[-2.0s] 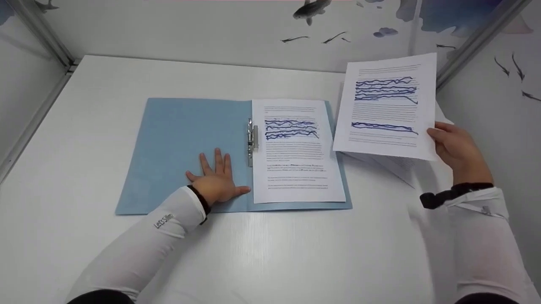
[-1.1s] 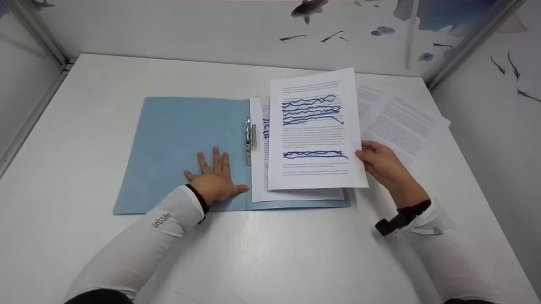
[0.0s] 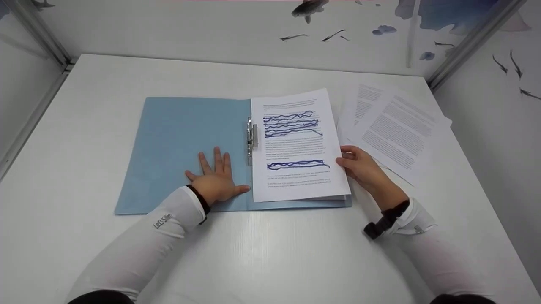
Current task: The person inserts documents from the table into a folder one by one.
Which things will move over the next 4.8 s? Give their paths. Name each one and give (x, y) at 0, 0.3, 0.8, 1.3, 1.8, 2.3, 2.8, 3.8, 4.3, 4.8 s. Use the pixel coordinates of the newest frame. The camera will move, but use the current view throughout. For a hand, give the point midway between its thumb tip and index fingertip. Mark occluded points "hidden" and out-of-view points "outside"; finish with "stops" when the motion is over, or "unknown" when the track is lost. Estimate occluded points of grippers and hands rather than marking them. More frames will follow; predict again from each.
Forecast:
white printed sheet: (398, 135) (398, 135) (398, 135) (398, 135) (398, 135) (403, 135) (400, 134) (391, 137) (389, 122) (398, 109)
right hand: (340, 155) (340, 154) (354, 147) (390, 133) (420, 141) (428, 155) (428, 158) (425, 157) (427, 142) (433, 131)

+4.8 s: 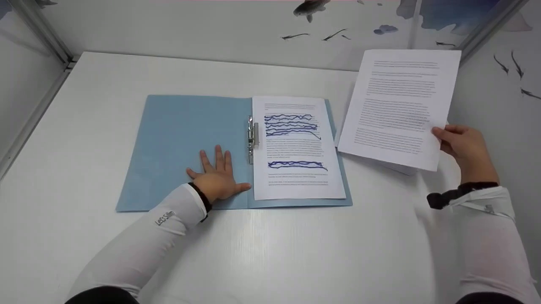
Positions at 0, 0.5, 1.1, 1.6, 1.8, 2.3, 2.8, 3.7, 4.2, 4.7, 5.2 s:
white printed sheet: (399, 108) (388, 105) (333, 130) (308, 141) (303, 141) (298, 143) stops
white printed sheet: (373, 106) (373, 106) (373, 106) (373, 106) (373, 106) (373, 106) (373, 106) (373, 106) (373, 106) (373, 106) (386, 126)
right hand: (433, 130) (424, 128) (373, 141) (346, 148) (341, 149) (336, 149) (339, 144) (384, 131) (418, 134) (421, 143) (414, 150)

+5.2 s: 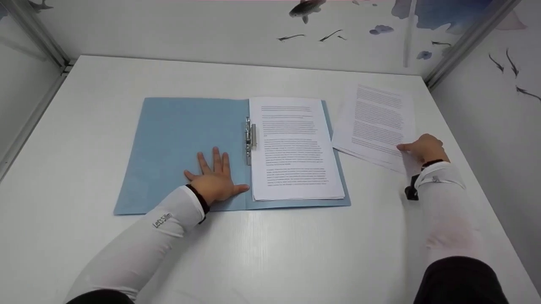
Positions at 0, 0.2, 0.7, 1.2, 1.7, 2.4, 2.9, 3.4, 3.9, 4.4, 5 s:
white printed sheet: (379, 126) (380, 126) (381, 127) (382, 126) (380, 122) (369, 110) (332, 115) (307, 132) (297, 142) stops
right hand: (411, 149) (410, 151) (415, 151) (422, 151) (419, 145) (406, 137) (375, 140) (352, 151) (341, 159) stops

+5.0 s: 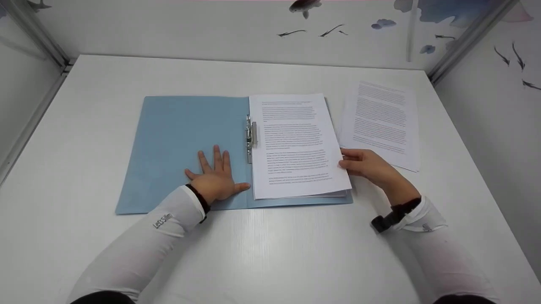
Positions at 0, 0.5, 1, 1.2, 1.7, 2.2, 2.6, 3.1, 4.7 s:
white printed sheet: (381, 122) (381, 122) (381, 122) (381, 122) (381, 122) (382, 122) (384, 122) (386, 123) (373, 105)
right hand: (341, 159) (360, 147) (392, 133) (404, 132) (423, 139) (412, 150) (416, 150) (423, 148) (414, 135)

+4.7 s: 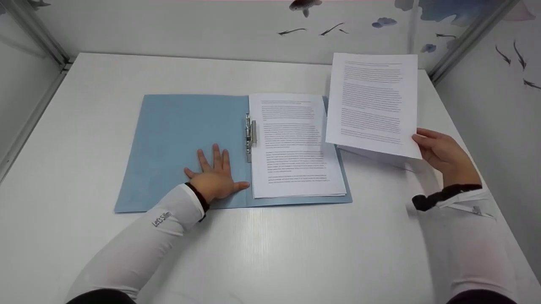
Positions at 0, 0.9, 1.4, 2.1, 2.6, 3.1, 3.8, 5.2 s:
white printed sheet: (373, 104) (308, 127) (298, 137) (296, 142) stops
right hand: (413, 134) (356, 151) (346, 156) (342, 158) (344, 157) (367, 138) (413, 136) (423, 149)

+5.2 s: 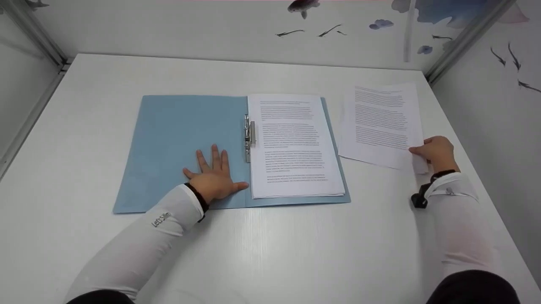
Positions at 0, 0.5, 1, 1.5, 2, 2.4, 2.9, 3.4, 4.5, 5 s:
white printed sheet: (382, 125) (385, 127) (383, 118) (380, 105) (344, 109) (312, 124) (298, 135) (295, 142) stops
right hand: (421, 149) (432, 145) (427, 138) (422, 130) (386, 135) (358, 147) (343, 154) (338, 157) (340, 158) (358, 148)

